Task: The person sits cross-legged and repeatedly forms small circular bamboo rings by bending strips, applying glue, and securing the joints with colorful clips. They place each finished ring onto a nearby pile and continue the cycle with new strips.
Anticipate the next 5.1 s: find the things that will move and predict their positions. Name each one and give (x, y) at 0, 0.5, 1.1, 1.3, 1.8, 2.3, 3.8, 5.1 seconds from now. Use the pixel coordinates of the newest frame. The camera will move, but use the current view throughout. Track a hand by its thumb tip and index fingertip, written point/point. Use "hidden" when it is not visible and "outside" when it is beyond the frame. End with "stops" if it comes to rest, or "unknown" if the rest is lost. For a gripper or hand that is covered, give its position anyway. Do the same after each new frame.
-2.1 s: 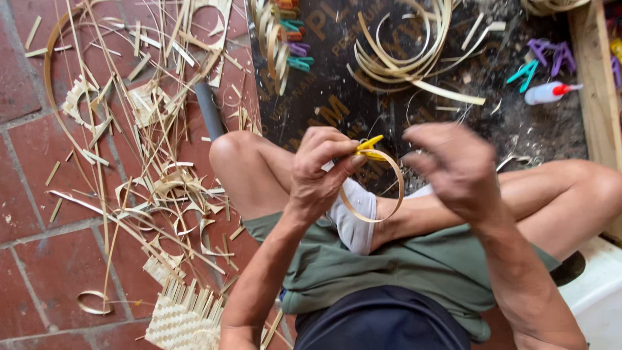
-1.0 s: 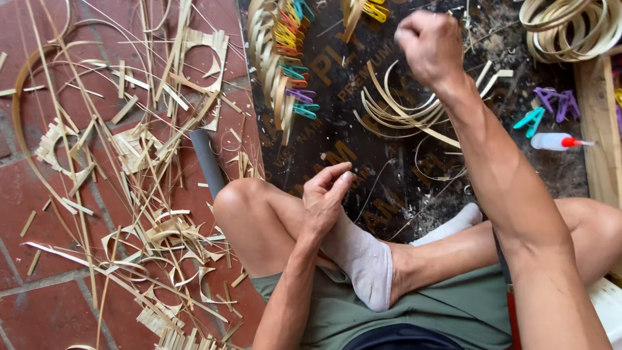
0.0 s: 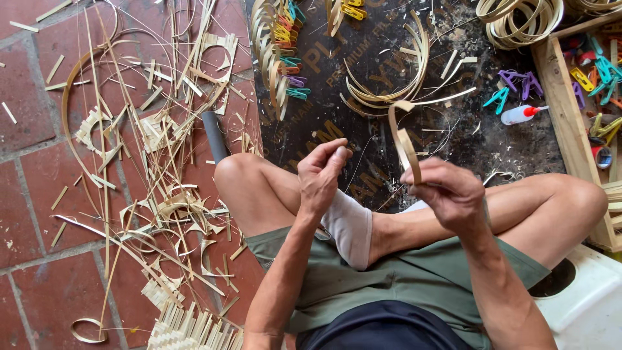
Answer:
curved bamboo strip: (401, 139) (421, 182) (422, 172) (426, 181) (429, 198) (422, 212) (406, 276) (383, 282)
knife with red handle: (458, 190) (458, 190) (483, 247) (471, 275) (441, 288) (439, 310) (509, 338) (434, 316)
left hand: (342, 153)/(344, 142) (411, 220)/(417, 212) (400, 214)/(403, 212) (402, 219)/(405, 218) (413, 254)/(416, 248) (408, 273)/(410, 266) (388, 316)/(389, 314) (383, 266)/(392, 265)
right hand: (410, 188)/(412, 181) (408, 231)/(407, 219) (467, 209)/(474, 204) (462, 253)/(453, 227) (430, 275)/(419, 247) (427, 289)/(416, 266) (515, 293)/(500, 280) (403, 269)/(390, 255)

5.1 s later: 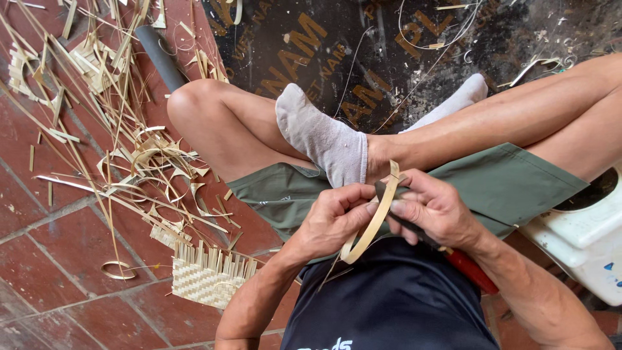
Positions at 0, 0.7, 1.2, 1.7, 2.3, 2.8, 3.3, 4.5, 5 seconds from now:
curved bamboo strip: (374, 224) (360, 222) (336, 201) (375, 179) (334, 145) (338, 146) (342, 144) (341, 153) (342, 158)
knife with red handle: (437, 243) (440, 239) (495, 184) (513, 158) stops
left hand: (374, 206)/(385, 202) (370, 209)/(381, 197) (329, 194)/(334, 178) (325, 144)/(322, 109) (314, 161)/(317, 154) (327, 161)/(330, 154) (333, 162)/(332, 156) (336, 178)/(333, 174) (350, 202)/(348, 192)
right hand: (399, 205)/(384, 188) (398, 202)/(382, 193) (472, 138)/(466, 117) (410, 147)/(418, 121) (363, 137)/(352, 128) (366, 150)/(345, 140) (371, 149)/(349, 139) (351, 171)/(348, 178) (355, 187)/(357, 195)

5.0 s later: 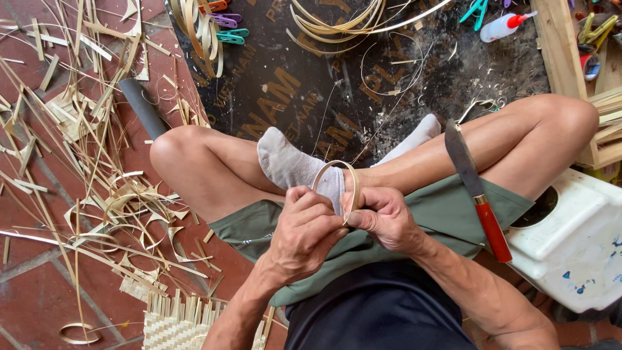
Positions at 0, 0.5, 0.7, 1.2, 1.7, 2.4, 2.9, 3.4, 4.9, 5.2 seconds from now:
curved bamboo strip: (335, 192) (362, 165) (361, 181) (335, 173) (322, 178) (312, 188) (310, 169) (290, 167) (296, 157) (300, 150)
glue bottle with red cap: (502, 26) (502, 26) (502, 26) (502, 26) (502, 26) (502, 26) (489, 28) (461, 54) (363, 172) (390, 142)
left hand: (346, 232)/(344, 223) (335, 212)/(326, 200) (355, 226)/(344, 213) (338, 211)/(332, 198) (330, 211)/(324, 196) (319, 211)/(317, 195) (323, 196)/(320, 178) (298, 187)/(296, 169) (316, 188)/(312, 162) (315, 182)/(311, 156)
right hand: (349, 218)/(351, 225) (397, 200)/(389, 198) (392, 212)/(386, 210) (350, 204)/(351, 200) (331, 204)/(339, 207) (398, 146)/(400, 148) (477, 40)/(481, 42) (457, 66)/(458, 64) (370, 179)/(359, 151) (388, 158)/(381, 112)

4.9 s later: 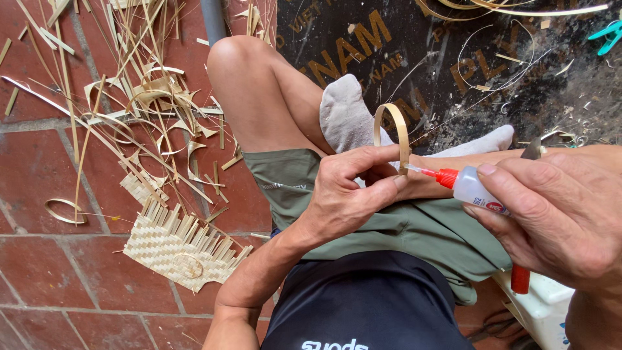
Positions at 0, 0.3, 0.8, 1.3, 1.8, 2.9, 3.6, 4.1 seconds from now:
curved bamboo strip: (392, 139) (396, 133) (407, 135) (453, 115) (482, 115) (490, 173) (457, 164) (437, 244)
glue bottle with red cap: (478, 189) (504, 164) outside (565, 74) stops
teal clip: (607, 36) (607, 36) (607, 36) (607, 36) outside (493, 205) (448, 184) (446, 194)
left hand: (400, 180)/(407, 151) (398, 172)/(404, 144) (408, 160)/(412, 134) (452, 145)/(457, 121) (481, 156)/(489, 126) (482, 218)/(504, 191) (451, 201)/(457, 172) (462, 232)/(496, 211)
right hand: (473, 196)/(490, 167) (492, 179)/(509, 128) (613, 77)/outside (612, 72)/outside outside (537, 224)/(532, 206) (483, 203)/(487, 175) (471, 181)/(447, 197)

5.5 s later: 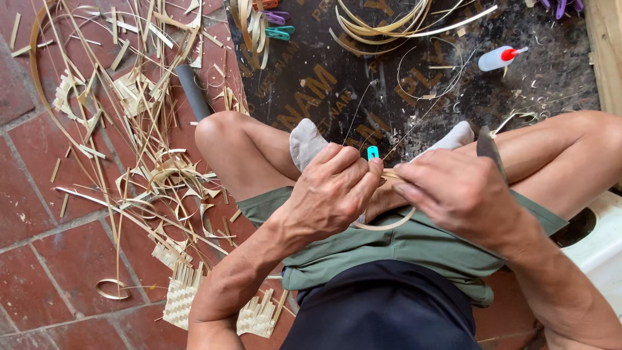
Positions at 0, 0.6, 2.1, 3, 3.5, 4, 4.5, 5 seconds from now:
curved bamboo strip: (383, 202) (371, 205) (355, 40) outside outside outside hidden hidden
teal clip: (373, 155) (360, 155) (366, 18) outside outside outside hidden hidden
curved bamboo strip: hidden hidden hidden (342, 1) outside (404, 162) (383, 170) (343, 182)
left hand: (374, 182)/(378, 157) (358, 189)/(360, 161) (290, 75)/(280, 51) (293, 77)/(292, 60) (290, 85)/(298, 87) (332, 117)/(340, 102) (322, 153)/(330, 146) (328, 190)/(332, 181)
right hand: (403, 184)/(404, 166) (389, 187)/(382, 170) (359, 17)/(362, 17) outside outside (471, 170)/(466, 161) (443, 162)/(434, 164) (357, 184)/(354, 178)

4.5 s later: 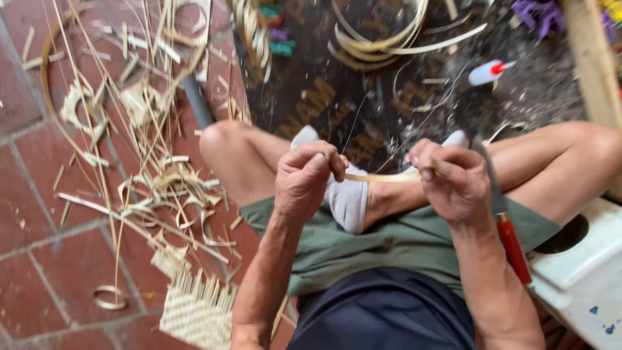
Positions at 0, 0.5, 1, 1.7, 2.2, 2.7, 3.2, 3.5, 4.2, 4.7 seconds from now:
glue bottle with red cap: (488, 72) (488, 72) (488, 72) (488, 72) (488, 72) (488, 72) (488, 72) (488, 72) (493, 70) (446, 155)
curved bamboo strip: (382, 177) (344, 189) (346, 190) (345, 188) (353, 183) (337, 176) (335, 184) (334, 188) (351, 136) (355, 136)
left hand: (324, 160)/(332, 154) (329, 197)/(334, 188) (337, 199)/(340, 192) (338, 198)/(340, 193) (340, 198)/(339, 193) (337, 208)/(333, 188) (340, 220)/(338, 195) (337, 211)/(335, 189) (361, 164)/(357, 137) (365, 163)/(363, 137)
right hand: (439, 169)/(430, 172) (357, 192)/(354, 186) (356, 193)/(354, 188) (359, 185)/(355, 177) (358, 196)/(370, 185) (343, 200)/(348, 193) (341, 208)/(345, 199) (415, 156)/(409, 151) (466, 81)/(476, 60) (418, 164)/(415, 127)

